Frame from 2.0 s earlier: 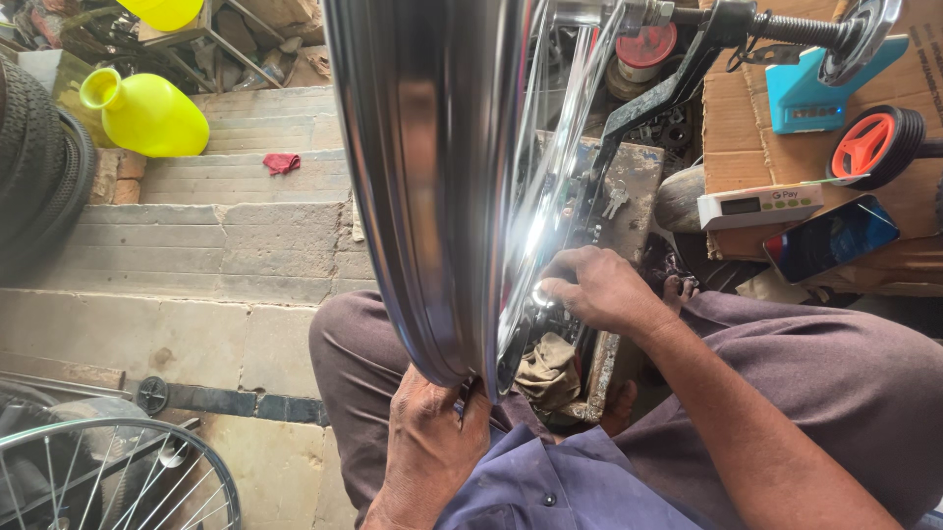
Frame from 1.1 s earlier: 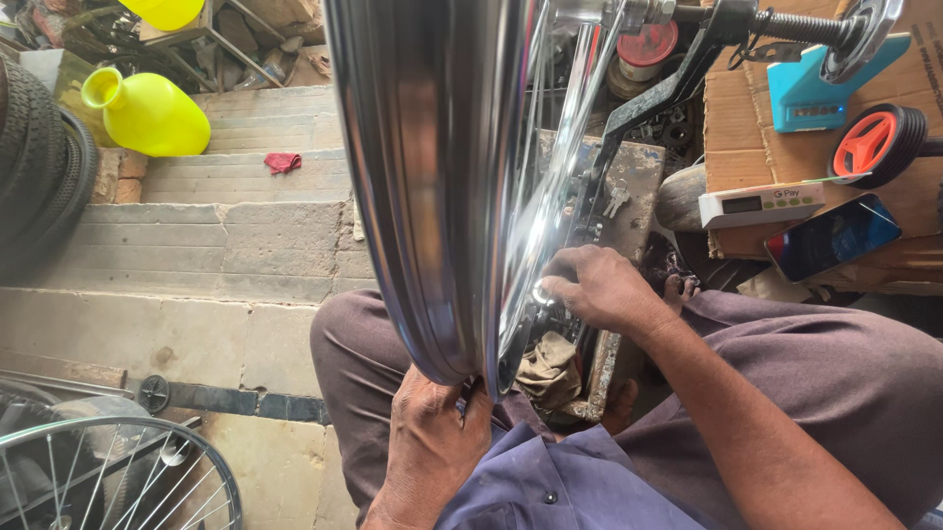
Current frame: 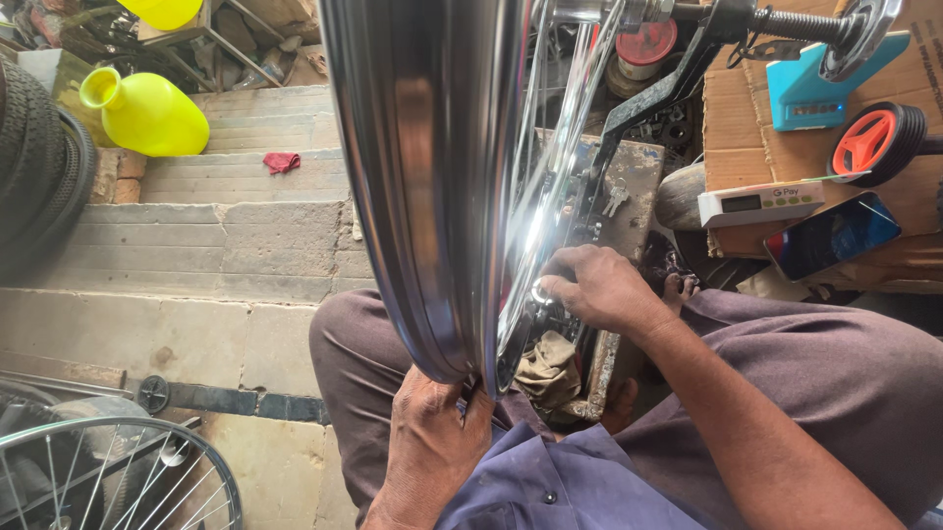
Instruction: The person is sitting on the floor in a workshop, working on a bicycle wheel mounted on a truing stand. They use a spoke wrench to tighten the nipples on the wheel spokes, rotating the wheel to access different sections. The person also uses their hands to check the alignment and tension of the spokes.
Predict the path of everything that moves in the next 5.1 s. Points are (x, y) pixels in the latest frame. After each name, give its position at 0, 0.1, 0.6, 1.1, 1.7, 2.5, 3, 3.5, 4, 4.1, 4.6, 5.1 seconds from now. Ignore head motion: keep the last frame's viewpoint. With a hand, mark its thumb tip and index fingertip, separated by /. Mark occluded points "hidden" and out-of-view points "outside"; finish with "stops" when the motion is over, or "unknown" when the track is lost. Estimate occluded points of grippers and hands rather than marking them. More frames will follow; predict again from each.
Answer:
left hand: (491, 378)/(485, 373) (489, 379)/(485, 373) (493, 379)/(485, 371) (491, 382)/(484, 378) (493, 379)/(486, 372) (490, 380)/(486, 377) (494, 380)/(487, 375) (485, 375)/(482, 369) (480, 374)/(480, 361) stops

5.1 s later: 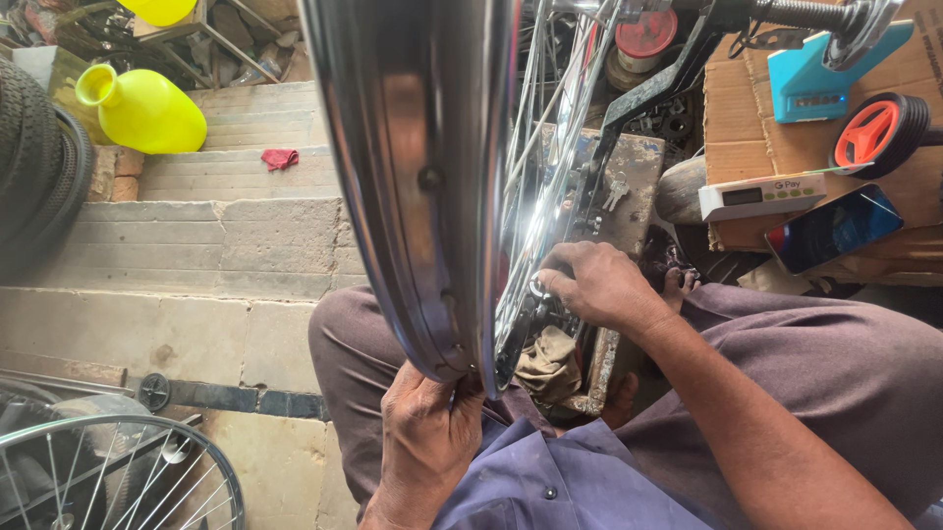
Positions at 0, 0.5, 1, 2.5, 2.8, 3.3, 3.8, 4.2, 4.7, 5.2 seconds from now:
chrome spoked bicycle wheel: (451, 169) (455, 168) (454, 168) (418, 165) (415, 164) (468, 178) (456, 168) stops
left hand: (486, 366)/(479, 351) (483, 368)/(479, 348) (482, 369)/(478, 345) (470, 376)/(469, 345) (426, 341)/(421, 303) (470, 295)/(474, 279) (421, 325)/(412, 310) (386, 323)/(371, 299) stops
right hand: (544, 277)/(551, 274) (543, 276)/(551, 273) (544, 276)/(552, 273) (544, 278)/(550, 272) (543, 278)/(550, 273) (543, 278)/(550, 273) (542, 276)/(548, 274) (540, 276)/(553, 265) (593, 313)/(594, 298) (590, 281)/(604, 269)

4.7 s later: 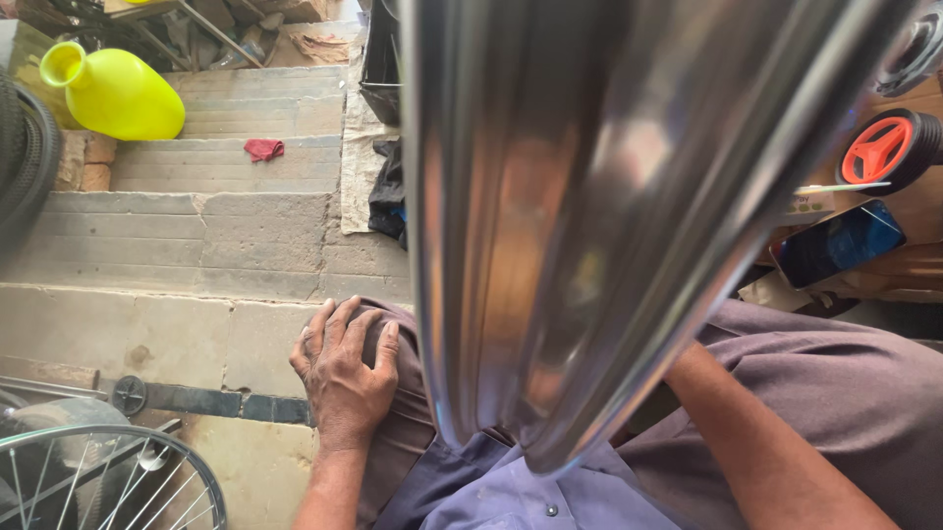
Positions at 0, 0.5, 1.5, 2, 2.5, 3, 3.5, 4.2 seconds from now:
chrome spoked bicycle wheel: (597, 191) (597, 191) (379, 123) (375, 121) (365, 118) (360, 116) (363, 105) (368, 106)
left hand: (394, 330)/(374, 312) (392, 334)/(375, 314) (546, 389)/(497, 332) (546, 387)/(504, 350) (547, 386)/(502, 351) (549, 385)/(506, 352) (493, 404)/(456, 369) (466, 394)/(447, 360)
right hand: (599, 327)/(600, 311) (602, 297)/(615, 285) (539, 302)/(571, 273) stops

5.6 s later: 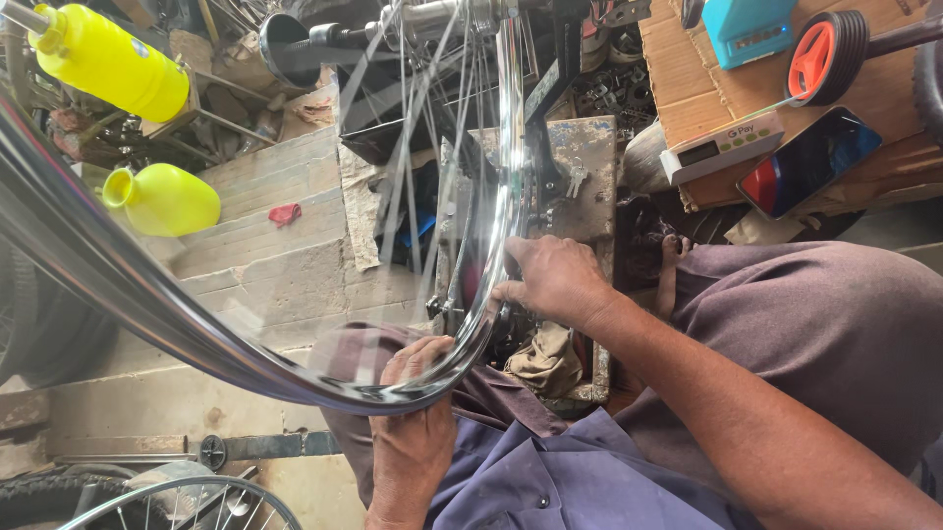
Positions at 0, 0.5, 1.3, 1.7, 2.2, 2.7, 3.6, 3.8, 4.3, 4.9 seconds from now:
chrome spoked bicycle wheel: (302, 177) (305, 176) (306, 178) (306, 179) (300, 182) (304, 173) (284, 138) (280, 130) (320, 133) (406, 125)
small round metal spoke wrench: hidden hidden hidden hidden hidden hidden (560, 220) (587, 208) hidden hidden
left hand: (443, 370)/(443, 342) (374, 415)/(344, 375) (369, 393)/(363, 375) (442, 375)/(443, 350) (429, 392)/(429, 354) (320, 412)/(343, 369) (455, 270)/(479, 261) (410, 282)/(449, 290) (171, 140)/(197, 145) (323, 11)/(340, 36)
right hand: (495, 295)/(519, 266) (496, 294)/(522, 269) (497, 294)/(521, 265) (496, 295)/(517, 265) (496, 296)/(523, 265) (497, 292)/(521, 266) (561, 242)/(569, 225) (590, 224)/(597, 204) (582, 233)/(587, 217) (445, 205)/(461, 80)

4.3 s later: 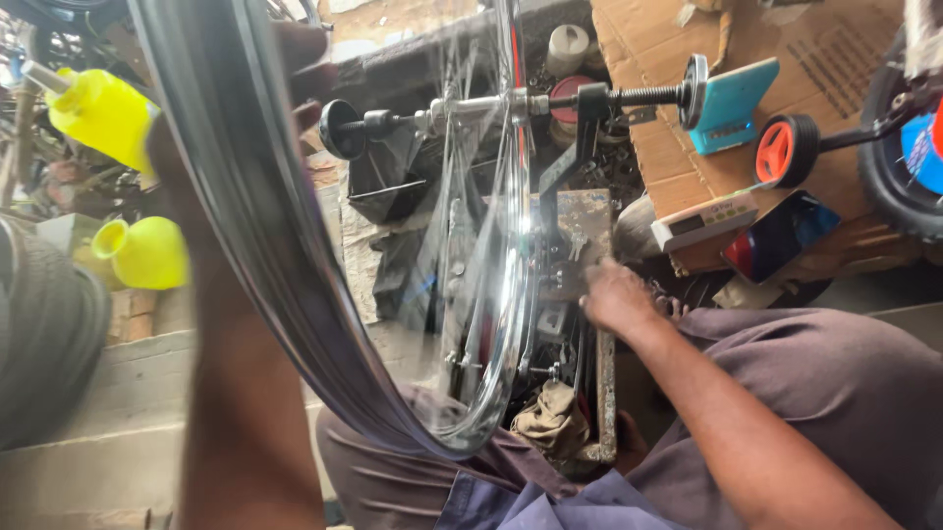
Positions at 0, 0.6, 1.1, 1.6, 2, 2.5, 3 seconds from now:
chrome spoked bicycle wheel: (354, 199) (456, 200) (477, 250) (443, 238) stops
left hand: (241, 205)/(258, 209) (367, 97)/(380, 118) (369, 84)/(378, 109) (376, 90)/(373, 116) (382, 88)/(373, 116) (393, 77)/(374, 115) (406, 83)/(401, 100)
right hand: (585, 296)/(589, 280) (513, 273)/(525, 172) (541, 328)/(510, 282) (612, 415)/(598, 373) (612, 394)/(608, 360) (633, 385)/(632, 357) (618, 378)/(623, 343)

